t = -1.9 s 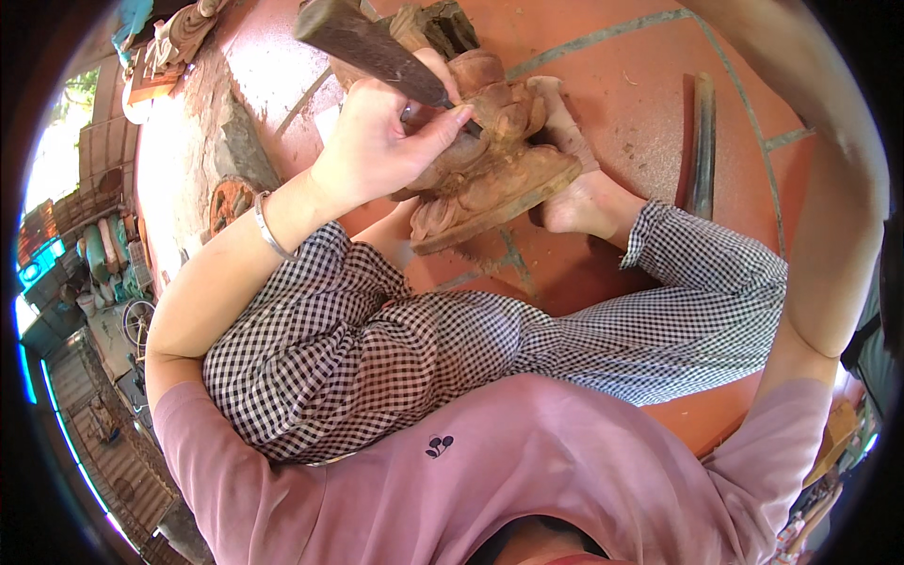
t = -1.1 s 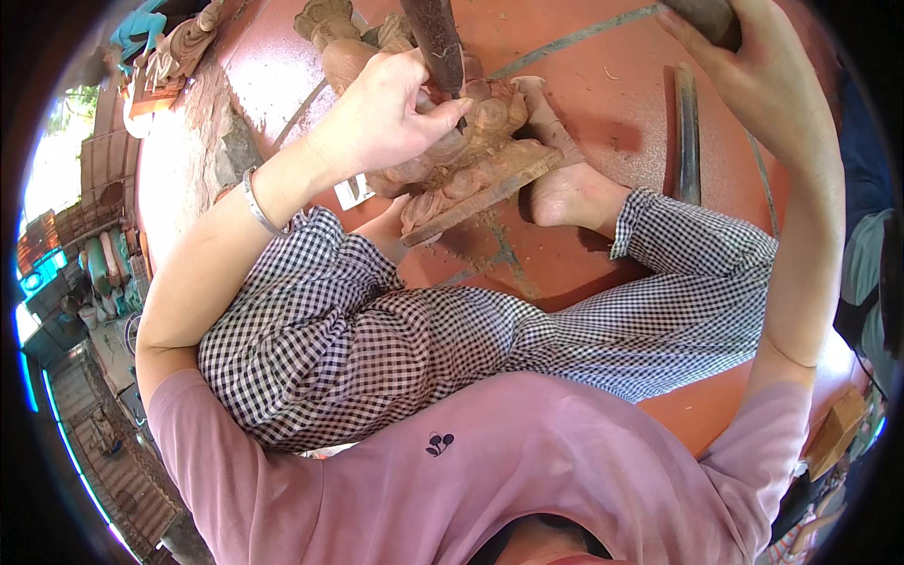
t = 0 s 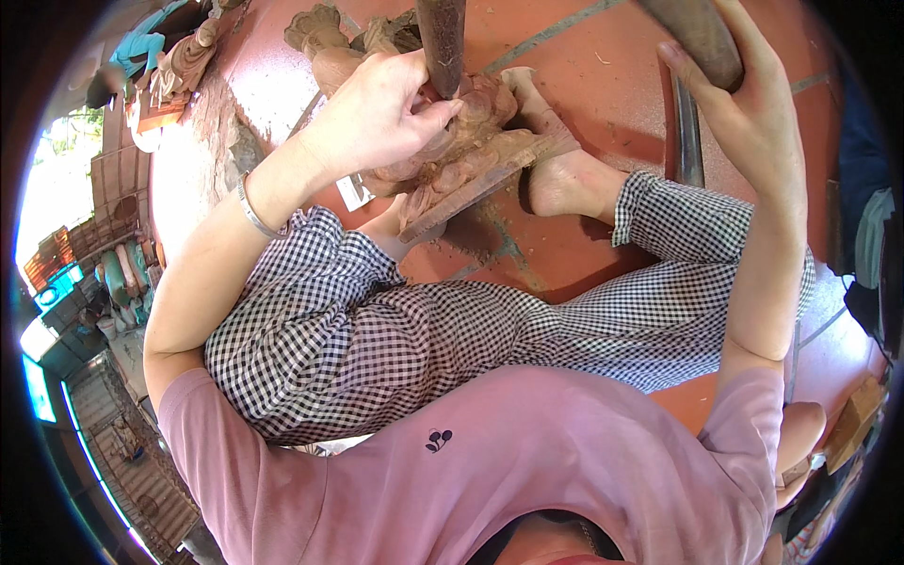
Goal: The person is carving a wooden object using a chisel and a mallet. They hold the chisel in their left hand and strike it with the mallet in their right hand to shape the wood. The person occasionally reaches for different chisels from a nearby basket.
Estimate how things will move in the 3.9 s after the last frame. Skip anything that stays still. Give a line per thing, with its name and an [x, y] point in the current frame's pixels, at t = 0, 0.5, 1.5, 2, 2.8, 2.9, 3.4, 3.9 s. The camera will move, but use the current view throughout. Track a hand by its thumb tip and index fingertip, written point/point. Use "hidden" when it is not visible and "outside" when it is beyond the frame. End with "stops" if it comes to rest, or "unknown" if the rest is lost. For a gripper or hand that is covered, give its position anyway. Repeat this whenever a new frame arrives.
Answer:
narrow chisel with dark wooden handle: [444, 45] [444, 48] [434, 45] [442, 50] [463, 42] [475, 45] [485, 48] [457, 40]
long wooden mallet bar: [698, 31] [708, 35] [740, 53] [658, 44] [684, 32] [660, 28] [629, 23] [696, 36]
right hand: [680, 42]/outside [695, 51]/outside [667, 30]/outside [695, 65]/outside [683, 43]/outside [672, 48]/outside [670, 43]/outside [641, 35]/outside

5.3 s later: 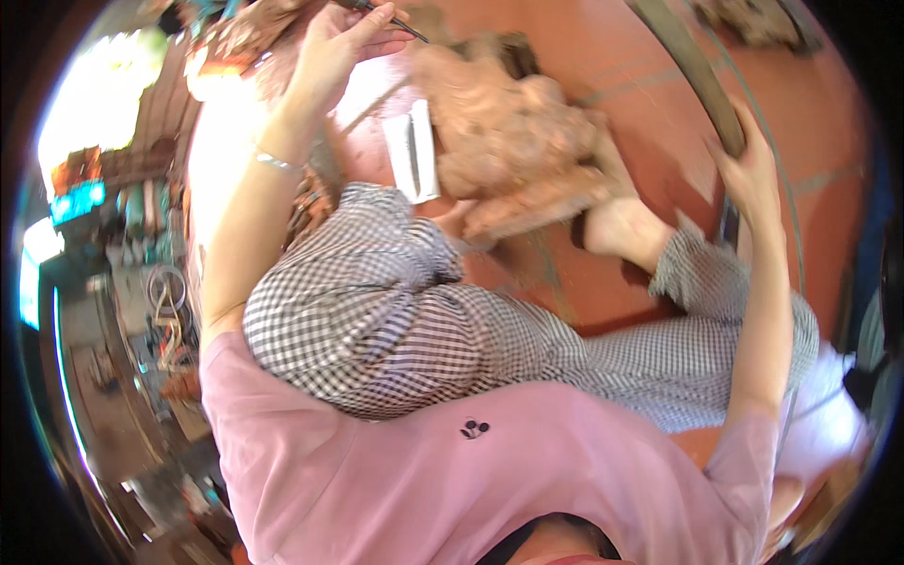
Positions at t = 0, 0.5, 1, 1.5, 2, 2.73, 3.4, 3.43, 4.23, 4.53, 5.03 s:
narrow chisel with dark wooden handle: [379, 13] [271, 237] hidden hidden hidden hidden hidden hidden hidden hidden hidden
flat chisel with dark wooden handle: hidden hidden hidden [301, 263] [300, 255] [396, 4] [502, 82] [499, 80] [487, 90] [498, 109] [497, 101]
long wooden mallet bar: [695, 71] [737, 125] [735, 134] [727, 140] [721, 141] [713, 145] [695, 99] [694, 99] [698, 99] [703, 113] [707, 128]
left hand: [388, 15]/[384, 10] [285, 222]/[289, 227] [297, 237]/[301, 241] [301, 253]/[309, 258] [297, 245]/[304, 245] [436, 36]/[443, 1] [530, 112]/[525, 87] [528, 112]/[522, 85] [513, 151]/[518, 109] [521, 154]/[516, 122] [518, 147]/[517, 139]
right hand: [712, 135]/[724, 94] [744, 165]/[759, 145] [751, 173]/[766, 150] [745, 180]/[756, 152] [738, 180]/[748, 156] [722, 178]/[740, 152] [700, 144]/[719, 123] [700, 143]/[719, 122] [697, 141]/[718, 115] [698, 142]/[718, 112] [690, 142]/[711, 105]

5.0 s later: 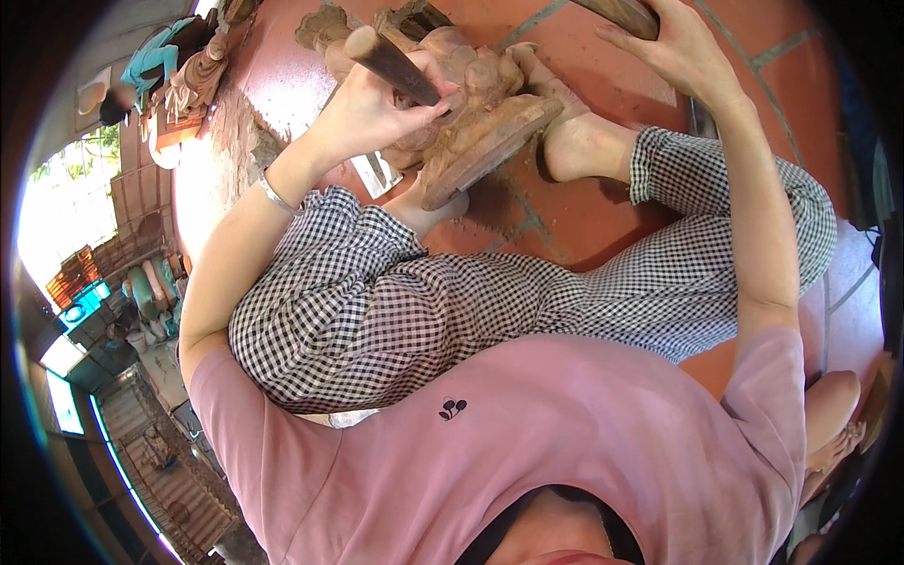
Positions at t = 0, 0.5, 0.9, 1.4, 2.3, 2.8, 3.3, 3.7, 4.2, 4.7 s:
flat chisel with dark wooden handle: [400, 71] [430, 87] [430, 74] [424, 77] [428, 81] [401, 92] [427, 88] [425, 84] [430, 91] [427, 81]
long wooden mallet bar: [624, 14] [527, 29] [540, 18] [537, 17] [530, 20] [592, 15] [505, 30] [507, 23] [511, 32] [629, 10]
right hand: [610, 34]/outside [635, 28]/outside [636, 31]/outside [630, 34]/outside [609, 50]/outside [630, 44]/outside [609, 60]/outside [602, 59]/outside [626, 57]/outside [612, 76]/outside

